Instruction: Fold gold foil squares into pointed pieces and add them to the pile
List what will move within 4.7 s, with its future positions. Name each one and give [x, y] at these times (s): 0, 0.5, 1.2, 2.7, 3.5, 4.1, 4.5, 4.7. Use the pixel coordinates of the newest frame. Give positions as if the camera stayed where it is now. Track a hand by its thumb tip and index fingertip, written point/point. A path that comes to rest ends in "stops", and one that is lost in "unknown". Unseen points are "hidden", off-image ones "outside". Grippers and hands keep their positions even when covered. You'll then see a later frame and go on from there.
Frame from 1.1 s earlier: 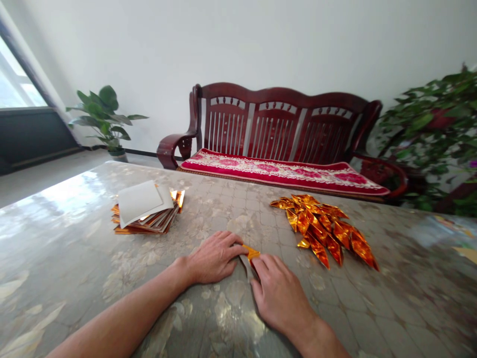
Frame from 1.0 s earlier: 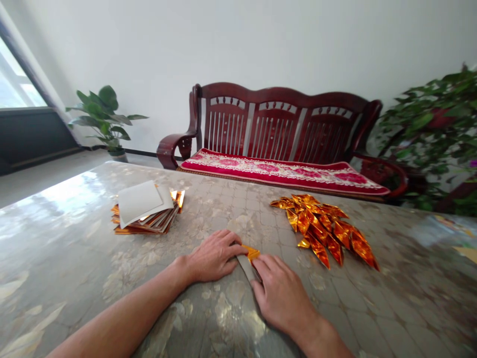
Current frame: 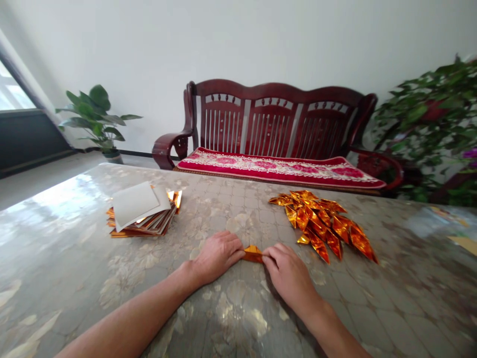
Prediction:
left hand: [246, 251]/[238, 256] [245, 250]/[240, 252] [247, 256]/[245, 257] [244, 246]/[232, 257] [248, 251]/[236, 266] [244, 245]/[245, 250] [239, 240]/[238, 248] [239, 241]/[237, 249]
right hand: [268, 255]/[264, 261] [268, 254]/[265, 251] [263, 258]/[261, 259] [266, 246]/[265, 252] [257, 251]/[252, 248] [257, 251]/[255, 247] [267, 248]/[265, 238] [268, 247]/[265, 239]

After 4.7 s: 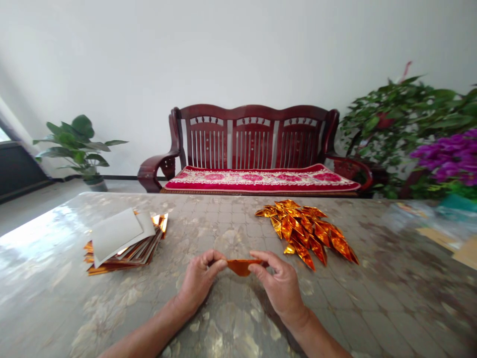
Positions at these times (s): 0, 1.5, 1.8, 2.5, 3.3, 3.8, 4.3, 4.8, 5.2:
folded gold foil piece: [241, 266] [235, 280] [237, 281] [237, 281] [238, 283] [237, 286] [236, 287] [234, 290] [242, 279]
left hand: [225, 260]/[224, 269] [234, 267]/[235, 279] [236, 270]/[240, 280] [238, 270]/[233, 285] [240, 274]/[234, 287] stops
right hand: [252, 263]/[249, 254] [244, 268]/[240, 266] [244, 268]/[242, 270] [242, 268]/[241, 274] [244, 267]/[243, 276] [244, 267]/[243, 276] [242, 270]/[242, 280] [242, 269]/[239, 278] [249, 260]/[249, 266]

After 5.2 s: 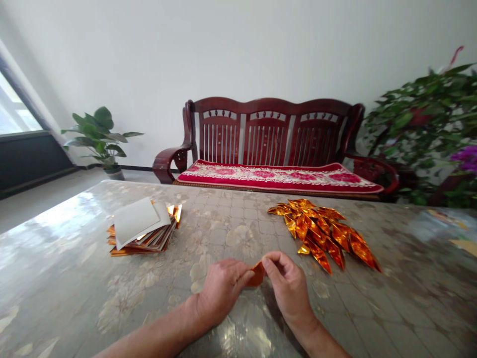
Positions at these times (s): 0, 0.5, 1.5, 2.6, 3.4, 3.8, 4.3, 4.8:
folded gold foil piece: [256, 274] [255, 270] [255, 275] [248, 279] [247, 278] [249, 278] [251, 263] [257, 258]
left hand: [252, 270]/[248, 284] [254, 274]/[250, 253] [251, 270]/[255, 274] [251, 263]/[250, 275] [249, 263]/[250, 274] [250, 264]/[250, 275] [238, 247]/[249, 264] [241, 260]/[253, 257]
right hand: [264, 257]/[263, 263] [269, 253]/[268, 259] [262, 256]/[260, 261] [253, 262]/[251, 264] [251, 261]/[251, 266] [253, 257]/[254, 267] [261, 251]/[259, 255] [265, 247]/[265, 253]

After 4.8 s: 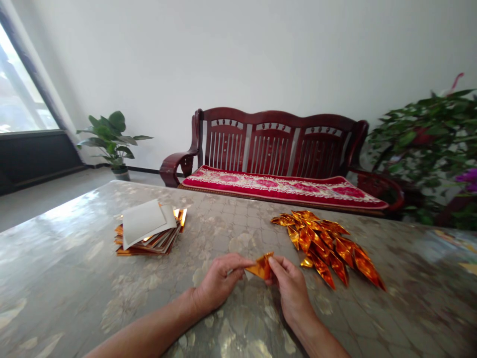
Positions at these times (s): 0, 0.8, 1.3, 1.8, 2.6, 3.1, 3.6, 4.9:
folded gold foil piece: [261, 267] [260, 267] [260, 265] [254, 263] [253, 268] [252, 267] [251, 269] [250, 276]
left hand: [245, 269]/[257, 267] [248, 273]/[250, 265] [247, 268]/[247, 262] [243, 260]/[239, 254] [242, 260]/[240, 264] [241, 265]/[240, 264] [237, 265]/[239, 268] [242, 275]/[245, 283]
right hand: [269, 257]/[268, 263] [272, 258]/[269, 262] [272, 259]/[270, 260] [265, 262]/[265, 264] [266, 266]/[262, 271] [265, 265]/[260, 266] [266, 271]/[259, 269] [267, 281]/[254, 281]

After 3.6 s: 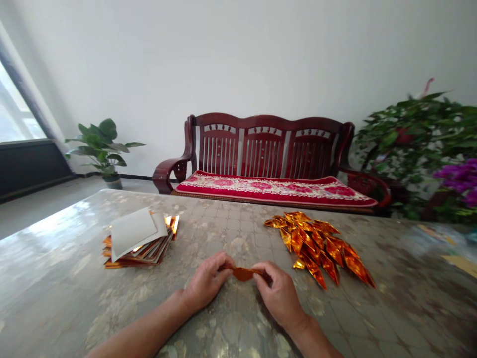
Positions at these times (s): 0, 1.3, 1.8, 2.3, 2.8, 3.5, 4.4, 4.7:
folded gold foil piece: [243, 273] [242, 281] [241, 283] [243, 279] [242, 279] [243, 282] [242, 286] [243, 288]
left hand: [230, 270]/[232, 273] [234, 280]/[237, 288] [233, 279]/[234, 286] [235, 280]/[240, 286] [235, 280]/[240, 284] [239, 283]/[241, 288] [241, 286]/[243, 293] [241, 287]/[243, 297]
right hand: [258, 275]/[252, 273] [259, 285]/[246, 286] [254, 288]/[251, 294] [257, 285]/[247, 286] [252, 286]/[242, 287] [251, 288]/[240, 285] [249, 291]/[244, 296] [249, 290]/[245, 297]

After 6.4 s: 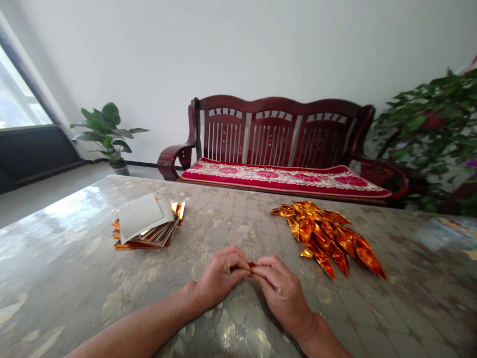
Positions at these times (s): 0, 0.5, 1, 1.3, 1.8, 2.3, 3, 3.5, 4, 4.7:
left hand: [250, 269]/[251, 274] [251, 272]/[251, 279] [249, 268]/[251, 274] [248, 269]/[252, 274] [250, 269]/[246, 266] [251, 270]/[249, 273] [250, 273]/[253, 277] [250, 276]/[250, 283] [238, 262]/[245, 262] [245, 268]/[248, 272]
right hand: [258, 272]/[249, 272] [258, 274]/[249, 276] [262, 271]/[258, 258] [264, 272]/[258, 260] [263, 271]/[257, 259] [263, 270]/[258, 262] [260, 273]/[254, 265] [257, 274]/[249, 273] [266, 268]/[258, 257] [259, 269]/[253, 273]

